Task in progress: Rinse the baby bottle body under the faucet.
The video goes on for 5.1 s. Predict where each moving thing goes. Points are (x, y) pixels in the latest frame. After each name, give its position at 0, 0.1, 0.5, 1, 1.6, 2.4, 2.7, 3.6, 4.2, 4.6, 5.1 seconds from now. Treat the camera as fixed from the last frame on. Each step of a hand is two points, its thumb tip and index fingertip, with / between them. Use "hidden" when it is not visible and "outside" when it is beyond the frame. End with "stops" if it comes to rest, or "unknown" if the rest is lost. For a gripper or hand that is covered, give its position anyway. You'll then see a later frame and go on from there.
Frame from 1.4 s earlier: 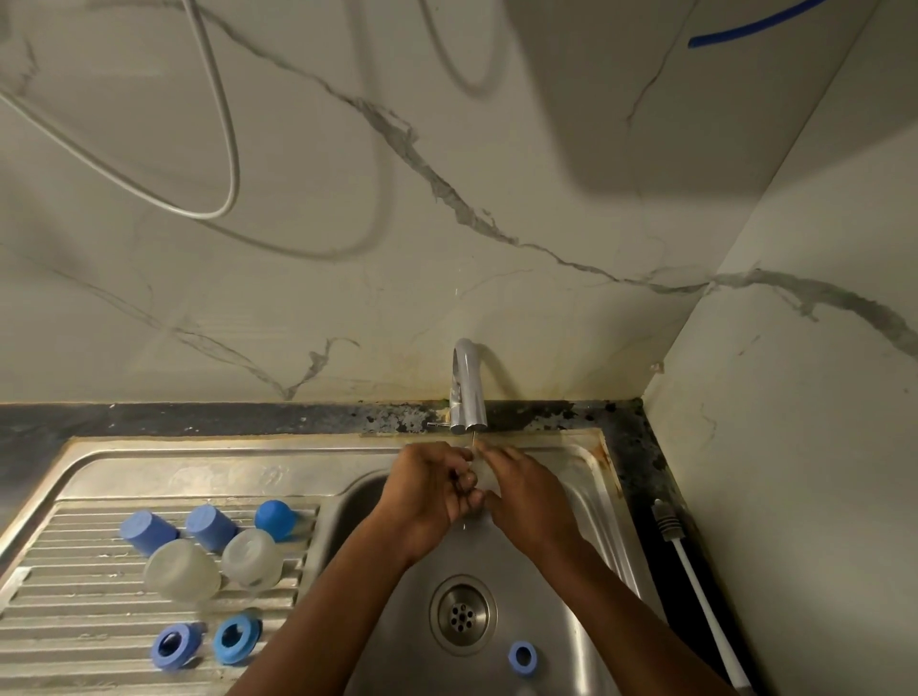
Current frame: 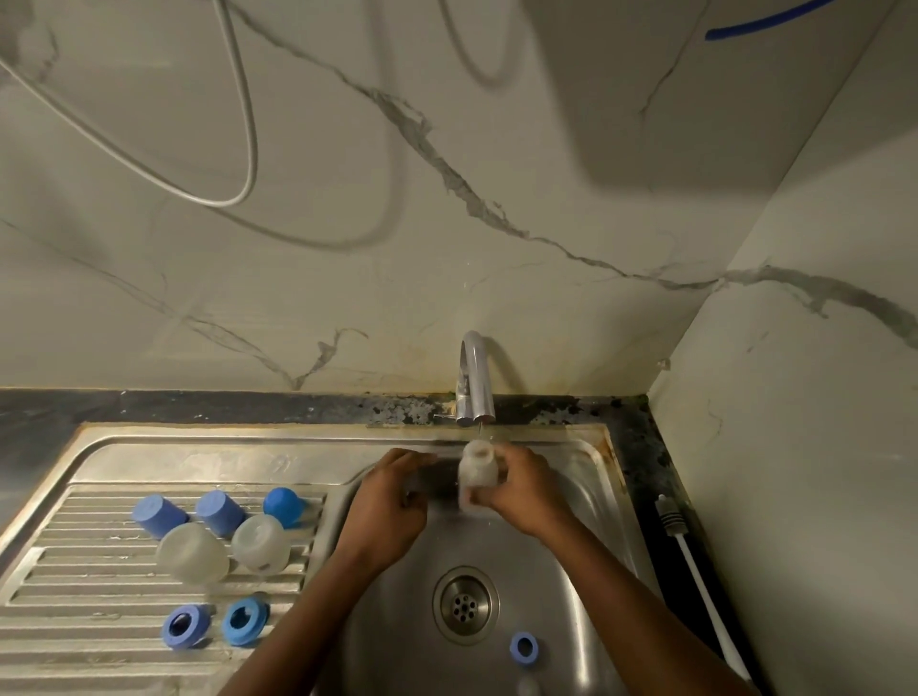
plain frosted baby bottle: (478, 474) (479, 469) (463, 479) (453, 472) (391, 504) (90, 586) (103, 568) (100, 580) (113, 577) (127, 560) (125, 556)
left hand: (422, 497)/(443, 457) (425, 498)/(446, 459) (433, 517)/(446, 455) (462, 498)/(443, 447) (400, 532)/(377, 482) (87, 624)/(56, 581) (104, 594)/(77, 559) (120, 585)/(82, 522) (112, 580)/(106, 550) (125, 576)/(110, 527) (127, 575)/(107, 524)
right hand: (458, 495)/(472, 450) (458, 493)/(471, 447) (454, 489)/(471, 443) (468, 459)/(450, 484) (430, 531)/(423, 535) (295, 647)/(291, 643) (299, 642)/(297, 633) (299, 625)/(302, 618) (309, 637)/(307, 633) stops

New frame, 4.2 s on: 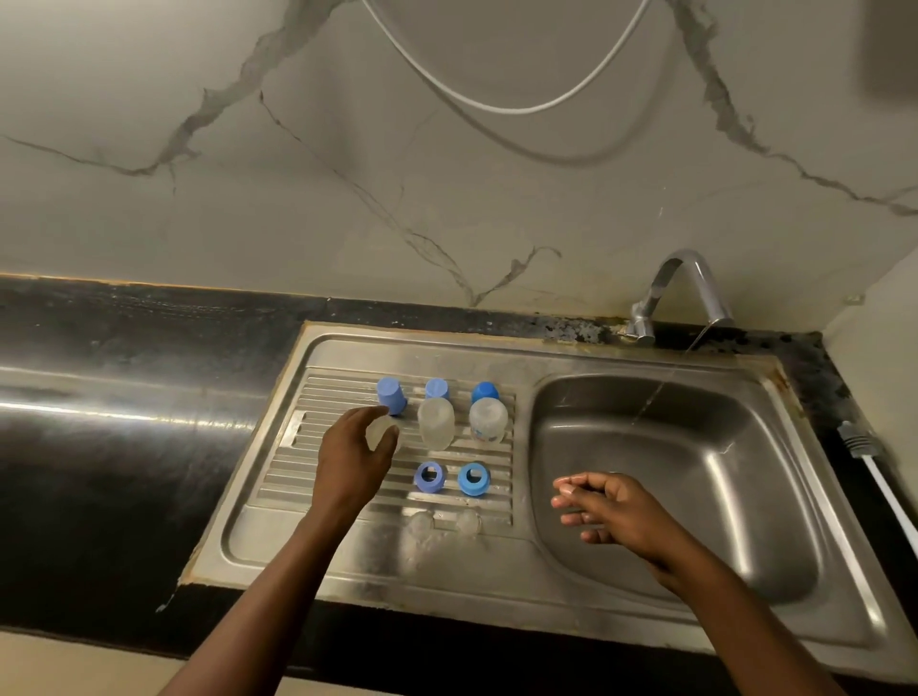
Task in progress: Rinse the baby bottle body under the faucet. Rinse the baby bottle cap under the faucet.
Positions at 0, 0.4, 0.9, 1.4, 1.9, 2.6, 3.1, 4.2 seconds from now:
periwinkle blue bottle cap ring: (691, 539) (691, 539) (691, 539) (691, 539) (691, 539) (683, 534) (673, 443) (677, 363)
left hand: (396, 430)/(384, 409) (399, 430)/(381, 393) (403, 428)/(382, 389) (483, 413)/(469, 379) (622, 460)/(610, 434) (662, 477)/(654, 455) (662, 441)/(657, 421) (663, 353)/(680, 365)
right hand: (566, 485)/(557, 484) (566, 488)/(557, 487) (567, 485)/(557, 482) (585, 456)/(574, 454) (666, 450)/(656, 452) (688, 539)/(687, 534) (669, 447)/(674, 439) (679, 340)/(663, 351)

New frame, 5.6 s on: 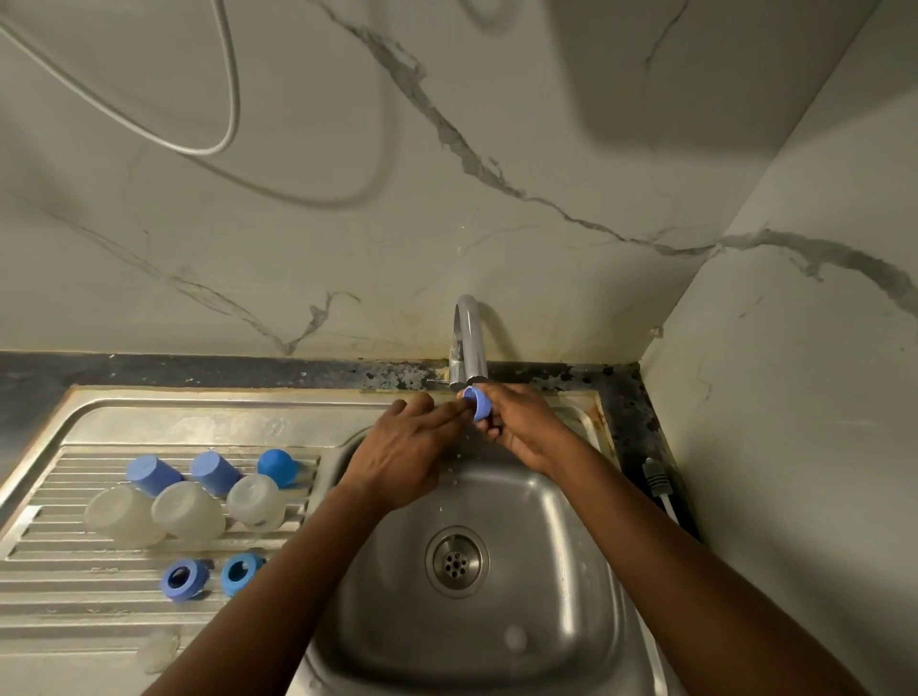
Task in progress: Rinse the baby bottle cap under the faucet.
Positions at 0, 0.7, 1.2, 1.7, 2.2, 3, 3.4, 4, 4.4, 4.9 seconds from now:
periwinkle blue bottle cap ring: (476, 403) (476, 399) (484, 408) (473, 408) (473, 401) (470, 405) (475, 397) (471, 415) (451, 453) (353, 503)
left hand: (435, 452)/(467, 404) (463, 420)/(489, 394) (441, 475)/(481, 411) (468, 441)/(488, 406) (473, 453)/(489, 399) (471, 438)/(490, 404) (471, 447)/(486, 397) (441, 486)/(460, 422) (409, 504)/(413, 443) (343, 551)/(336, 493)
right hand: (481, 384)/(463, 398) (481, 395)/(471, 381) (484, 379)/(472, 401) (474, 407)/(465, 392) (481, 385)/(468, 384) (475, 406)/(463, 388) (484, 386)/(475, 373) (475, 405)/(466, 397) (429, 466)/(446, 441) (325, 531)/(338, 484)

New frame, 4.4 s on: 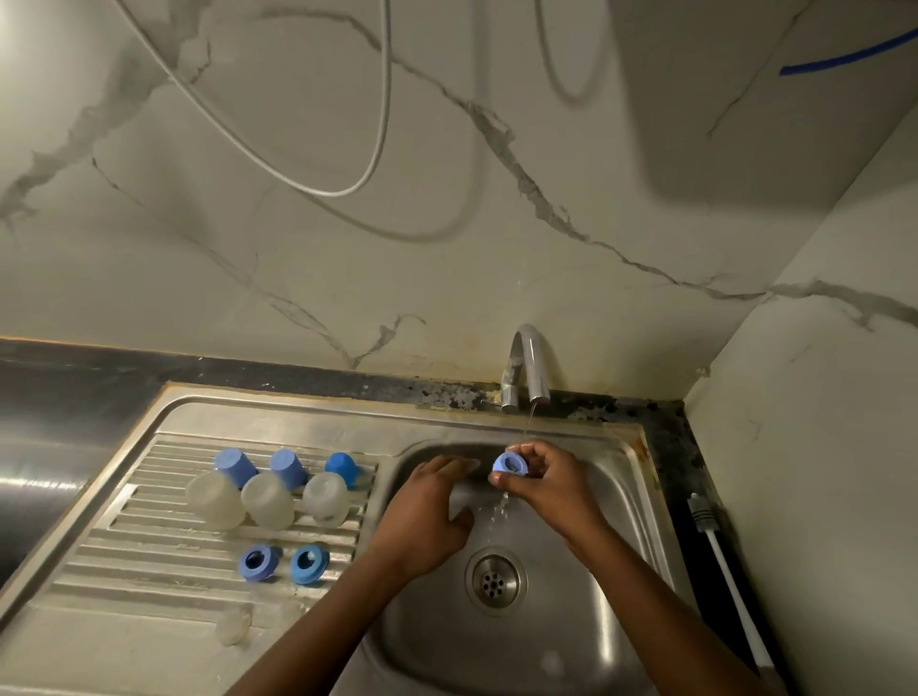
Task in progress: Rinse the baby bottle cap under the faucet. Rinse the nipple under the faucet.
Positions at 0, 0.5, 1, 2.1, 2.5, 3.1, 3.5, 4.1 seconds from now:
periwinkle blue bottle cap ring: (509, 466) (424, 501) (284, 553) (196, 565) (204, 566) stops
clear bottle nipple: (552, 663) (552, 663) hidden hidden hidden hidden (548, 656) (521, 466)
left hand: (470, 509)/(476, 454) (417, 542)/(411, 491) (279, 584)/(273, 545) (210, 579)/(196, 535) (307, 538)/(303, 540) (457, 566)/(459, 554) (468, 577)/(470, 568) (509, 480)/(513, 472)
right hand: (489, 476)/(505, 455) (398, 525)/(410, 484) (253, 588)/(266, 539) (320, 590)/(320, 575) (358, 548)/(355, 536) (535, 631)/(530, 607) (562, 651)/(558, 633) (536, 475)/(531, 467)

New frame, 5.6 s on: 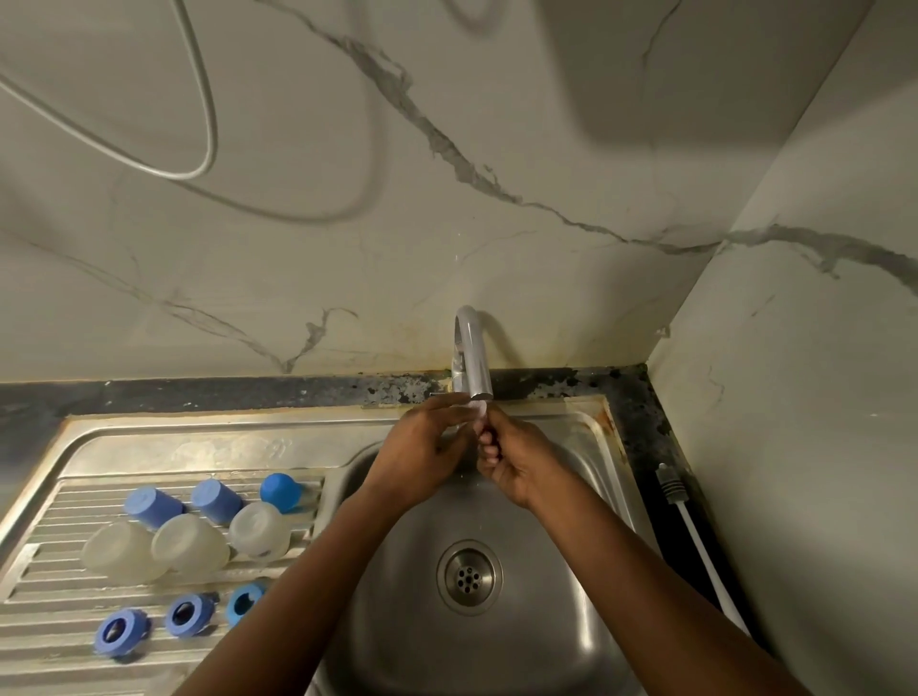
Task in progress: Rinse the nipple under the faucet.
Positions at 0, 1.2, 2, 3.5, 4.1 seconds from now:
clear bottle nipple: (478, 410) (484, 411) (466, 420) (348, 555) (129, 669)
left hand: (475, 422)/(485, 406) (483, 418)/(493, 414) (451, 405)/(462, 430) (363, 557)/(360, 542) (140, 673)/(129, 660)
right hand: (478, 407)/(469, 420) (491, 414)/(480, 419) (470, 416)/(470, 421) (399, 527)/(403, 545) (315, 605)/(318, 622)

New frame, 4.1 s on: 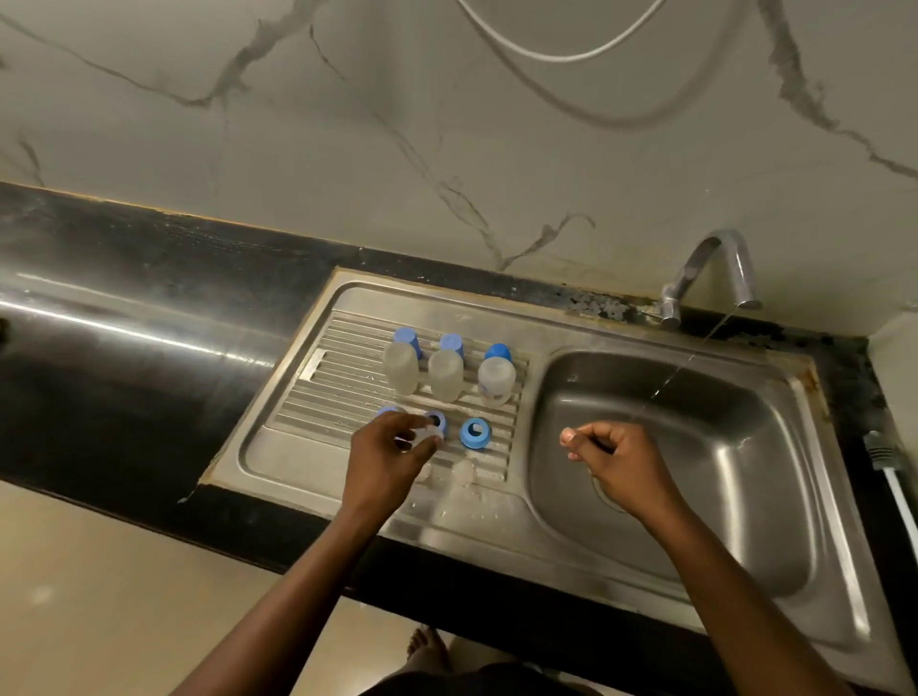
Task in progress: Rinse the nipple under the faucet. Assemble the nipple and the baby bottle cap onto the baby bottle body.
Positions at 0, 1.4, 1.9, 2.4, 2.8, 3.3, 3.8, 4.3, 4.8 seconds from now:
clear bottle nipple: (426, 435) (378, 455) stops
baby bottle with colorful print: (496, 379) (496, 379) (496, 379) (496, 379) (496, 379) (496, 379) (495, 378) (498, 376) (510, 409)
left hand: (438, 438)/(433, 427) (567, 358)/(572, 348) (643, 341)/(638, 327) (646, 329)/(656, 309) (670, 341)/(681, 301) (604, 339)/(623, 323) (441, 392)/(458, 377) (401, 420)/(415, 406) (472, 418)/(479, 423)
right hand: (565, 433)/(565, 446) (621, 388)/(613, 395) (693, 401)/(689, 416) (711, 399)/(706, 413) (712, 390)/(709, 407) (636, 364)/(631, 374) (492, 374)/(503, 346) (482, 384)/(492, 344) (512, 418)/(530, 396)

